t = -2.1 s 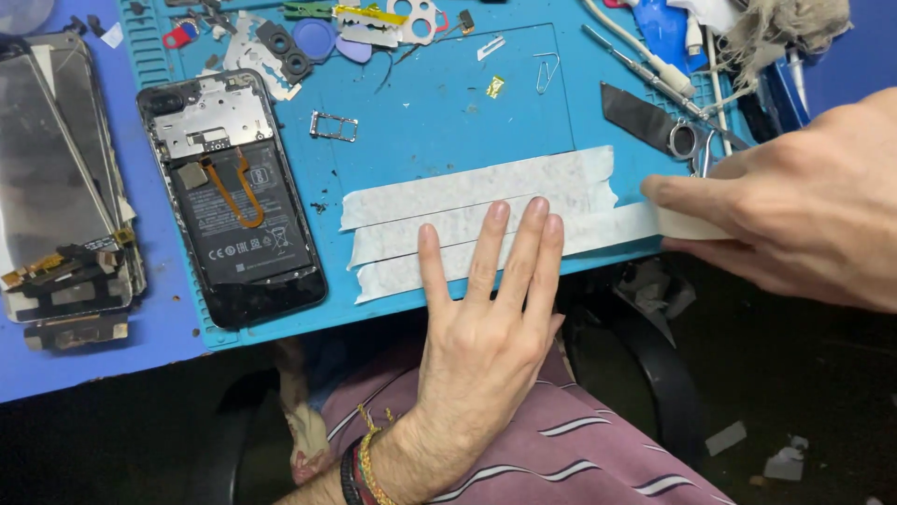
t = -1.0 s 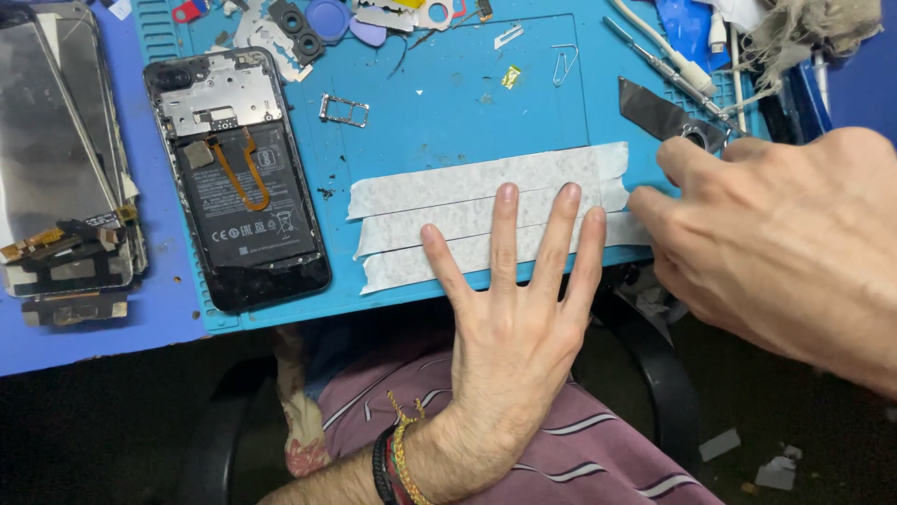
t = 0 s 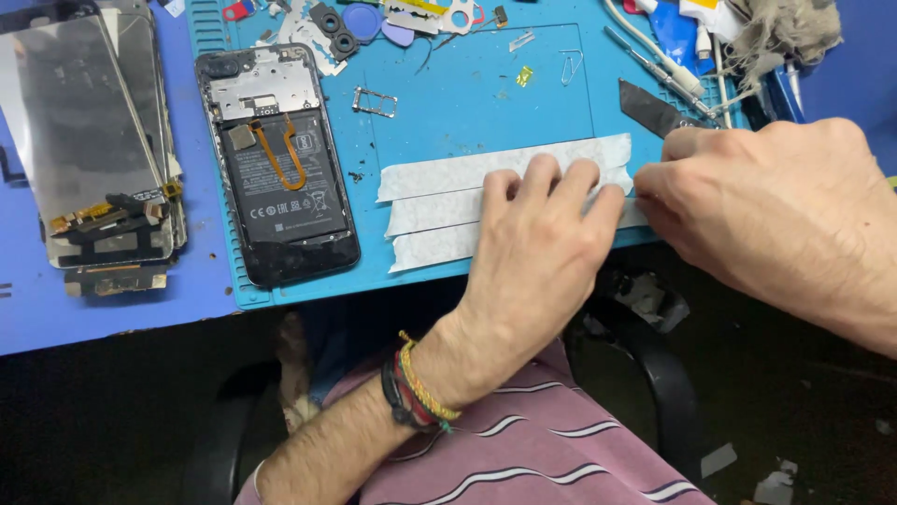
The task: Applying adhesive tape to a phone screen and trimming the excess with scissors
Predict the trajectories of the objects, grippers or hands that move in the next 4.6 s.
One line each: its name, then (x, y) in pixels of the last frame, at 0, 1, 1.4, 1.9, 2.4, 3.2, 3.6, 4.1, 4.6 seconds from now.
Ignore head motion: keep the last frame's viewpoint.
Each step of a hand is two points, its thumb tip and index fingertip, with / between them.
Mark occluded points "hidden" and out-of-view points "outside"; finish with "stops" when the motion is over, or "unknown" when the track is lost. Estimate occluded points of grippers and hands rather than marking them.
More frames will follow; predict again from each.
masking tape roll: hidden (780, 306) (658, 346) (716, 353) (733, 218) outside stops
phone screen covered in masking tape: (505, 202) (512, 199) (528, 196) stops
left hand: (606, 224)/(598, 202) (615, 189)/(628, 204) (650, 236)/(699, 198) (593, 413)/(560, 390) (580, 361)/(586, 332) (541, 328)/(490, 226) (544, 309)/(496, 211) (549, 312)/(489, 204) (535, 244)/(443, 133)
right hand: (647, 202)/(688, 208) (692, 352)/(672, 319) (657, 346)/(648, 304) (767, 347)/(781, 286) outside (590, 265)/(566, 208) (546, 274)/(522, 213) (548, 262)/(528, 208) (555, 263)/(537, 211)

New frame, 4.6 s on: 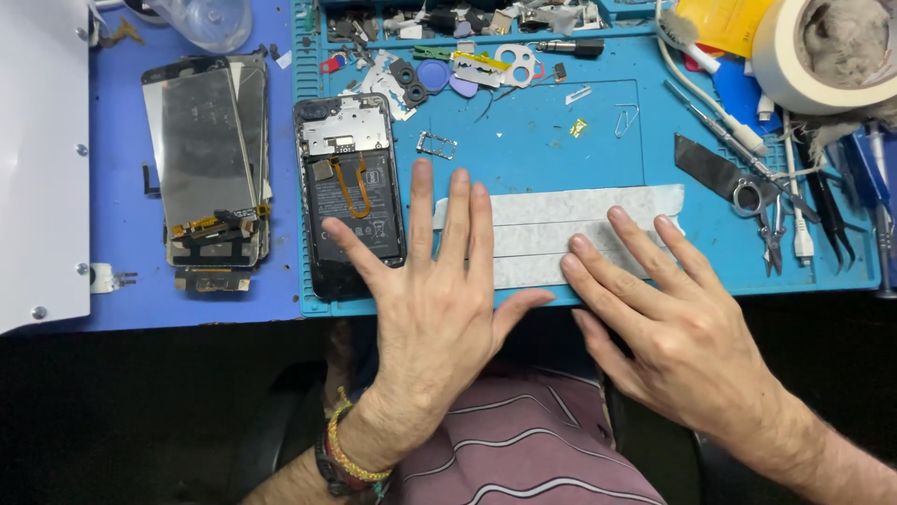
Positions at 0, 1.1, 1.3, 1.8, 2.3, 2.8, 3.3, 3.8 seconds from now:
phone screen covered in masking tape: (559, 237) (573, 266) (618, 245) (670, 286) (607, 259) (595, 330) (571, 304) (553, 298)
left hand: (560, 292)/(481, 184) (529, 287)/(507, 285) (477, 233)/(471, 232) (670, 300)/(707, 137) (648, 265)/(633, 202) (627, 229)/(639, 244) (601, 213)/(619, 179) (588, 214)/(608, 193)
right hand: (579, 312)/(564, 262) (658, 269)/(645, 254) (691, 241)/(682, 218) (691, 233)/(714, 201) (682, 208)/(668, 157) (634, 265)/(637, 257) (847, 200)/(828, 185) (641, 364)/(637, 366)

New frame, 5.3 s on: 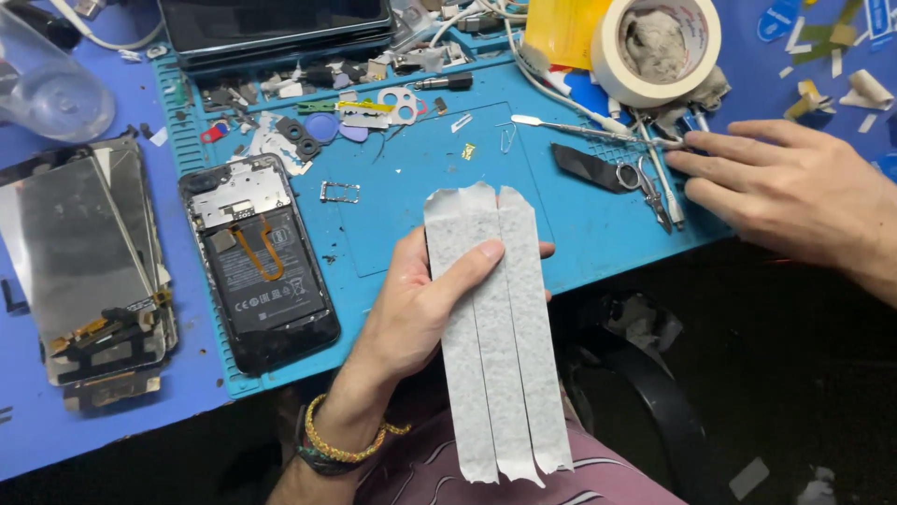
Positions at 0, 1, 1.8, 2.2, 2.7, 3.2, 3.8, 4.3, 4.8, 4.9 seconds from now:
phone screen covered in masking tape: (498, 334) (506, 343) (508, 321) (506, 316) (496, 332) (490, 321) (498, 319) (496, 327) stops
small metal scissors: (645, 189) (647, 205) (566, 232) (555, 218) (563, 225) (602, 232) (571, 238) (567, 240) (579, 240) (582, 239)
left hand: (499, 246)/(521, 223) (512, 257)/(538, 235) (511, 251)/(537, 225) (506, 247)/(524, 213) (498, 239)/(529, 221) (498, 238)/(531, 235) (511, 249)/(535, 239) (508, 253)/(519, 262) (515, 257)/(543, 246) (516, 260)/(542, 247)
right hand: (712, 191)/(697, 183) (665, 212)/(630, 192) (593, 208)/(571, 177) (578, 256)/(556, 215) (590, 234)/(576, 208) (601, 272)/(602, 235) (571, 283)/(567, 238) (569, 289)/(565, 237) (589, 289)/(581, 241) (592, 287)/(584, 237)

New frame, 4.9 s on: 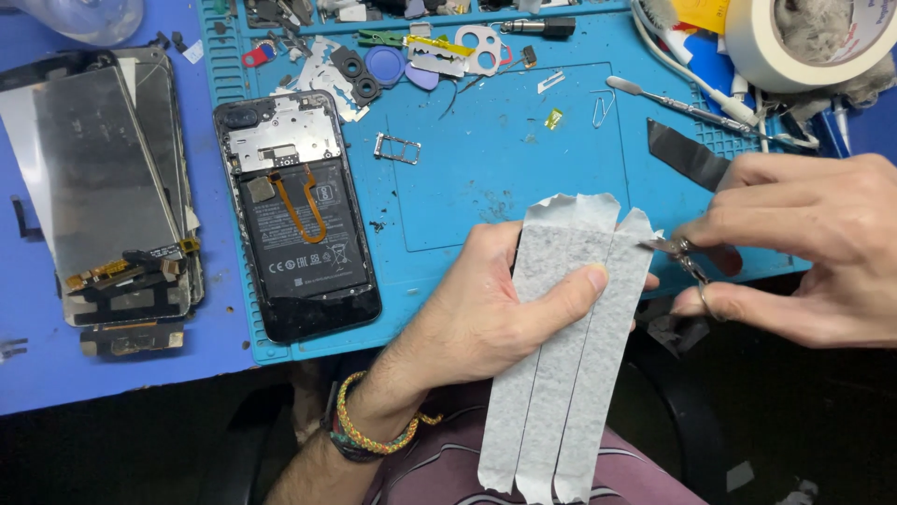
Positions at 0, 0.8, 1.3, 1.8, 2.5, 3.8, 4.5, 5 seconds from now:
small metal scissors: (681, 255) (683, 261) (707, 265) (674, 258) (681, 247) (677, 248) (671, 256) (672, 260)
left hand: (605, 275)/(634, 259) (605, 286)/(624, 274) (607, 287)/(635, 273) (609, 282)/(629, 265) (606, 277)/(634, 265) (607, 285)/(627, 273) (604, 284)/(618, 283) (610, 288)/(607, 292)
right hand: (675, 309)/(674, 249) (683, 315)/(682, 256) (706, 336)/(700, 267) (679, 316)/(678, 239) (686, 302)/(686, 237) (685, 304)/(680, 231) (678, 310)/(677, 229) (681, 310)/(671, 222)

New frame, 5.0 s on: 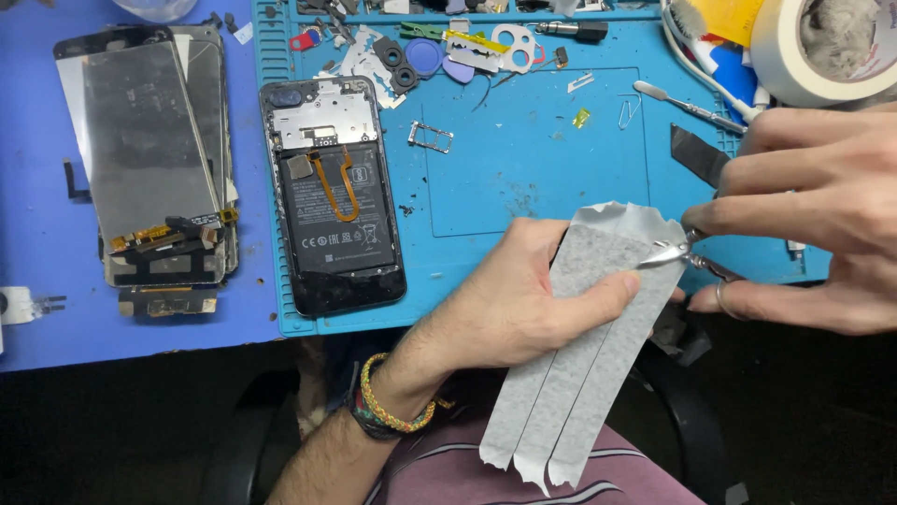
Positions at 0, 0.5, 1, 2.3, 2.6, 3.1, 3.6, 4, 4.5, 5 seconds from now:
small metal scissors: (691, 258) (679, 255) (674, 251) (698, 252) (703, 254) (666, 252) (668, 244) (689, 250) (650, 251) (655, 241)
left hand: (632, 278)/(628, 283) (633, 280)/(614, 289) (631, 273)/(617, 284) (631, 276)/(651, 264) (633, 276)/(659, 269) (633, 279)/(619, 289) (630, 280)/(614, 292) (634, 280)/(606, 295) (632, 284)/(600, 298) (632, 285)/(602, 301)
right hand: (698, 307)/(691, 222) (683, 308)/(678, 230) (675, 302)/(684, 236) (708, 309)/(718, 242) (711, 315)/(726, 251) (668, 306)/(697, 246) (669, 293)/(687, 241) (691, 306)/(697, 234) (654, 301)/(662, 242) (662, 293)/(674, 239)

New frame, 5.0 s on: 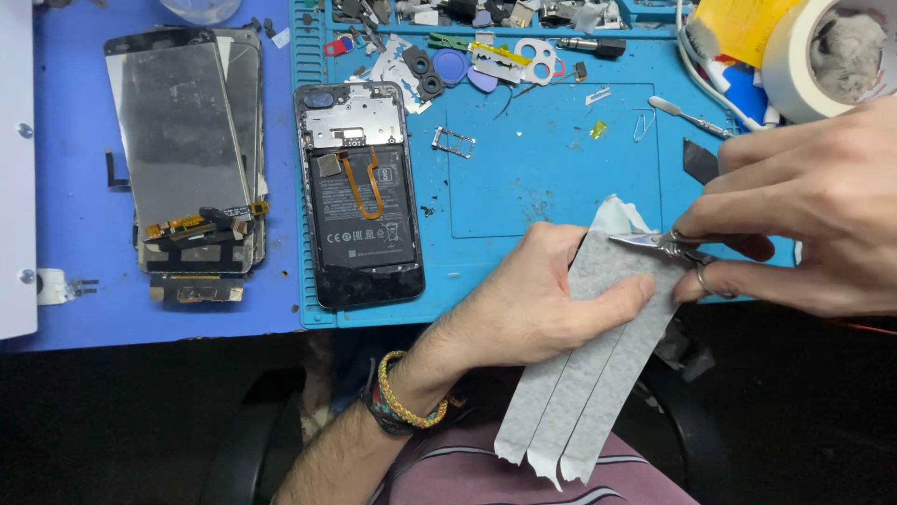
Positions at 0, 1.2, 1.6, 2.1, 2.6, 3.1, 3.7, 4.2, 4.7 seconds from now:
phone screen covered in masking tape: (589, 351) (586, 358) (581, 368) (599, 361) (572, 248) (582, 263) stops
small metal scissors: (670, 247) (662, 249) (661, 263) (742, 192) (759, 247) (734, 261) (688, 256) (704, 250) (780, 223)
crumpled masking tape scrap: hidden (632, 223) (637, 230) (712, 159) (737, 218) (706, 230) (660, 230) (660, 258) (660, 297)
left hand: (648, 287)/(619, 302) (655, 295)/(624, 308) (660, 311)/(623, 318) (657, 284)/(667, 285) (637, 196)/(600, 53) (575, 230)/(587, 182) (592, 252)/(644, 193) (641, 234)/(647, 231) (660, 296)/(670, 264)
right hand: (677, 298)/(688, 246) (668, 291)/(688, 248) (670, 301)/(690, 254) (745, 261)/(758, 190) (755, 293)/(773, 245) (730, 295)/(741, 256) (696, 294)/(696, 250) (726, 271)/(727, 237) (681, 299)/(691, 239)

